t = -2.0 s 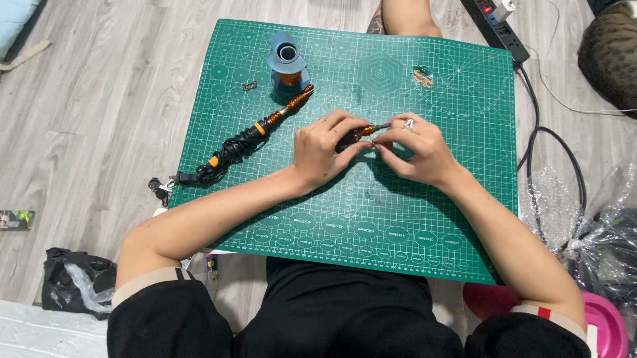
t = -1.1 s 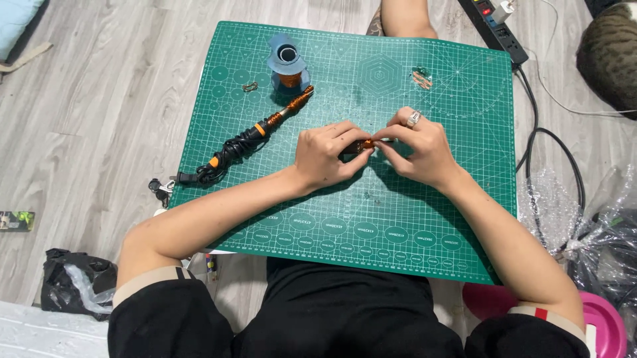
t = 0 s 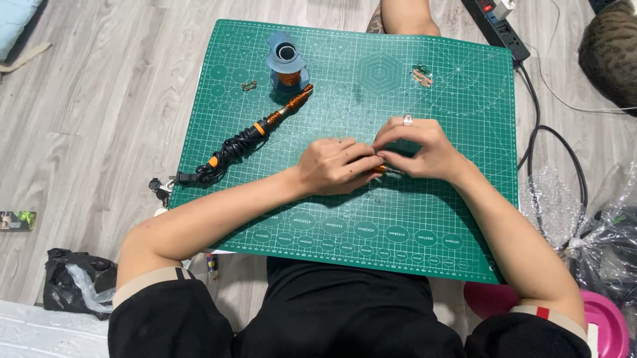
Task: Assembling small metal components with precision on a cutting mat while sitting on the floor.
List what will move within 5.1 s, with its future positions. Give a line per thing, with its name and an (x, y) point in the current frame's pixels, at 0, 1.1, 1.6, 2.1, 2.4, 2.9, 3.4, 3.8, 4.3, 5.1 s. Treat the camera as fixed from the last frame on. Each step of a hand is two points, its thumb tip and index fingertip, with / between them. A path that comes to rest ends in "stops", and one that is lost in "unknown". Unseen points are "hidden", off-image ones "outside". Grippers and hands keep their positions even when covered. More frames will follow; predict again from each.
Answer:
black and orange precision screwdriver: (366, 166) (366, 165) (366, 156) (362, 149) (364, 151) (369, 158) (372, 172) (373, 180) (375, 182) (378, 188)
thin copper wire strand: hidden hidden hidden hidden hidden (394, 155) (411, 160) (408, 174) (417, 180) hidden
left hand: (377, 169)/(378, 159) (377, 165)/(379, 157) (375, 159)/(375, 146) (372, 146)/(380, 138) (374, 148)/(381, 141) (380, 156)/(387, 158) (389, 189)/(388, 190) (387, 203)/(388, 201) (384, 206)/(384, 206) (386, 211)/(382, 210)
right hand: (377, 152)/(376, 149) (386, 158)/(382, 158) (378, 154)/(380, 152) (376, 152)/(386, 150) (380, 154)/(385, 145) (405, 145)/(386, 151) (383, 148)/(386, 138) (379, 156)/(384, 146) (381, 161)/(380, 157) (412, 105)/(414, 103)

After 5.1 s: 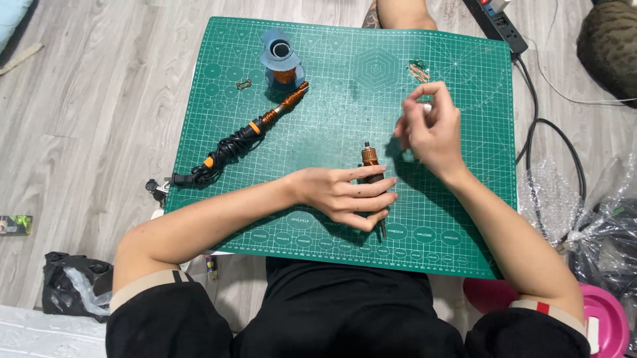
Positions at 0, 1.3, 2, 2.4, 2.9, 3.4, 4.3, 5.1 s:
thin copper wire strand: hidden hidden (419, 171) (430, 161) (441, 160) (423, 178) (455, 169) (452, 171)
left hand: (384, 209)/(380, 209) (384, 205)/(382, 206) (382, 208)/(381, 210) (382, 214)/(380, 214) (384, 210)/(381, 212) (381, 213)/(379, 213) (381, 222)/(379, 221) (383, 215)/(381, 216)
right hand: (409, 101)/(411, 99) (393, 114)/(413, 88) (381, 143)/(381, 147) (375, 137)/(373, 134) (428, 88)/(411, 84) (378, 133)/(367, 126) (381, 139)/(371, 137) (387, 125)/(377, 130)

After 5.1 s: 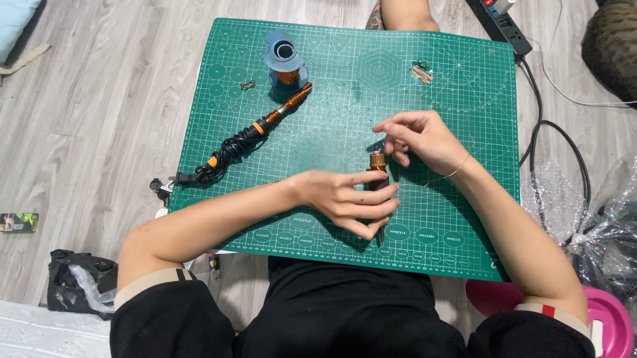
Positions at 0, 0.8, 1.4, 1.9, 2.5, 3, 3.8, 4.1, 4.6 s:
black and orange precision screwdriver: (379, 193) (377, 181) (378, 192) (377, 189) (378, 195) (374, 172) (358, 143) (362, 143) (354, 131)
thin copper wire strand: (454, 172) (465, 173) (447, 193) (470, 199) (477, 205) (446, 168) hidden hidden (370, 129)
left hand: (385, 216)/(382, 217) (385, 201)/(384, 205) (384, 219)/(382, 221) (383, 215)/(379, 214) (383, 221)/(379, 220) (382, 187)/(390, 190) (370, 144)/(378, 134) (371, 146)/(377, 133) (367, 136)/(367, 116)
right hand: (388, 127)/(379, 131) (392, 133)/(392, 134) (380, 140)/(377, 138) (424, 93)/(423, 92) (414, 105)/(411, 107) (426, 87)/(432, 73) (377, 133)/(372, 130) (388, 129)/(378, 129) (385, 127)/(371, 133)

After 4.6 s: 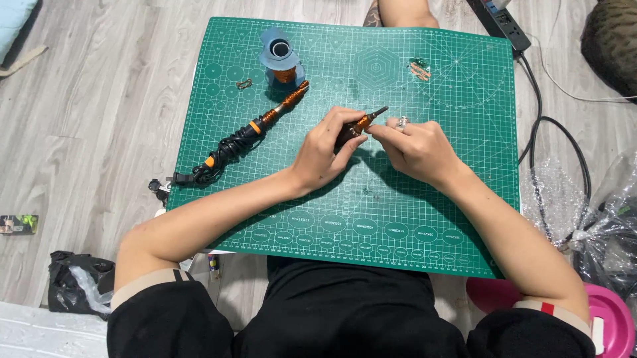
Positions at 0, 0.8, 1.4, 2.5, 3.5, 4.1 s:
black and orange precision screwdriver: (351, 129) (357, 142) (362, 148) (362, 147) (361, 143) (360, 152)
thin copper wire strand: (367, 127) (376, 127) (379, 134) stops
left hand: (364, 135)/(364, 114) (369, 145)/(372, 129) (364, 150)/(374, 140) (368, 148)/(377, 138) (366, 146)/(372, 137) (369, 151)/(381, 143)
right hand: (383, 125)/(368, 131) (389, 118)/(381, 126) (385, 127)/(386, 124) (388, 136)/(386, 129) (387, 126)/(385, 128) (386, 127)/(384, 127)

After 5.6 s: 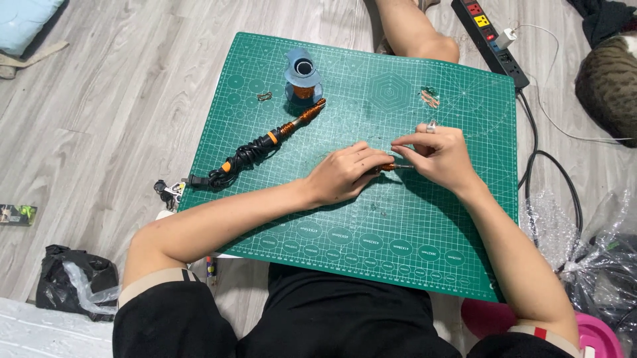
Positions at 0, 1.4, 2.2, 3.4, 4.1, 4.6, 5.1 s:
black and orange precision screwdriver: (372, 166) (363, 155) (367, 162) (370, 162) (376, 162) (366, 150) (371, 160)
left hand: (378, 171)/(392, 160) (373, 159)/(380, 142) (368, 167)/(387, 150) (375, 165)/(386, 155) (384, 169)/(394, 155) (378, 154)/(383, 138) (376, 164)/(385, 152)
right hand: (396, 147)/(397, 146) (393, 160)/(392, 161) (399, 143)/(395, 147) (395, 150)/(395, 154) (393, 153)/(391, 151) (394, 151)/(396, 156) (392, 141)/(395, 148)

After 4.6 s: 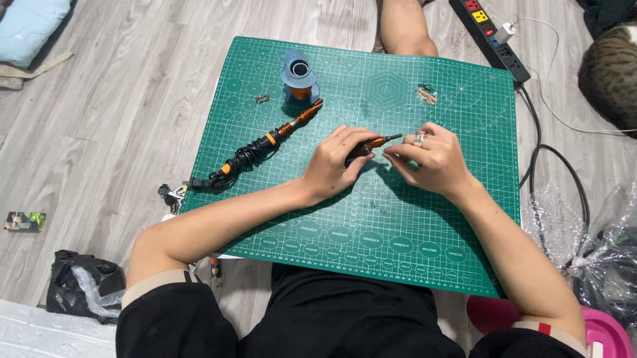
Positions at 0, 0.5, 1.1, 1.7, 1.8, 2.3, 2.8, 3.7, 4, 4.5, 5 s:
black and orange precision screwdriver: (362, 148) (368, 158) (370, 160) (367, 160) (369, 161) (370, 160) (363, 157) (361, 159) (361, 157) (364, 155) (366, 160)
thin copper wire strand: (380, 150) hidden hidden hidden hidden (394, 152) (390, 150) (383, 147) (399, 142) (393, 146) (388, 149)
left hand: (374, 152)/(378, 135) (373, 161)/(381, 150) (377, 155)/(387, 151) (373, 155)/(384, 154) (376, 156)/(386, 155) (374, 163)/(387, 151) (373, 162)/(382, 150) (368, 163)/(379, 151) (367, 161)/(378, 148) (368, 149)/(380, 146) (371, 154)/(384, 154)
right hand: (391, 148)/(393, 153) (387, 138)/(391, 146) (393, 142)/(394, 143) (390, 145)/(390, 140) (389, 143)/(389, 136) (394, 48)/(404, 29) (369, 27)/(374, 16) (366, 46)/(374, 31) (384, 17)/(389, 16) (394, 131)/(371, 117) (393, 141)/(386, 138)

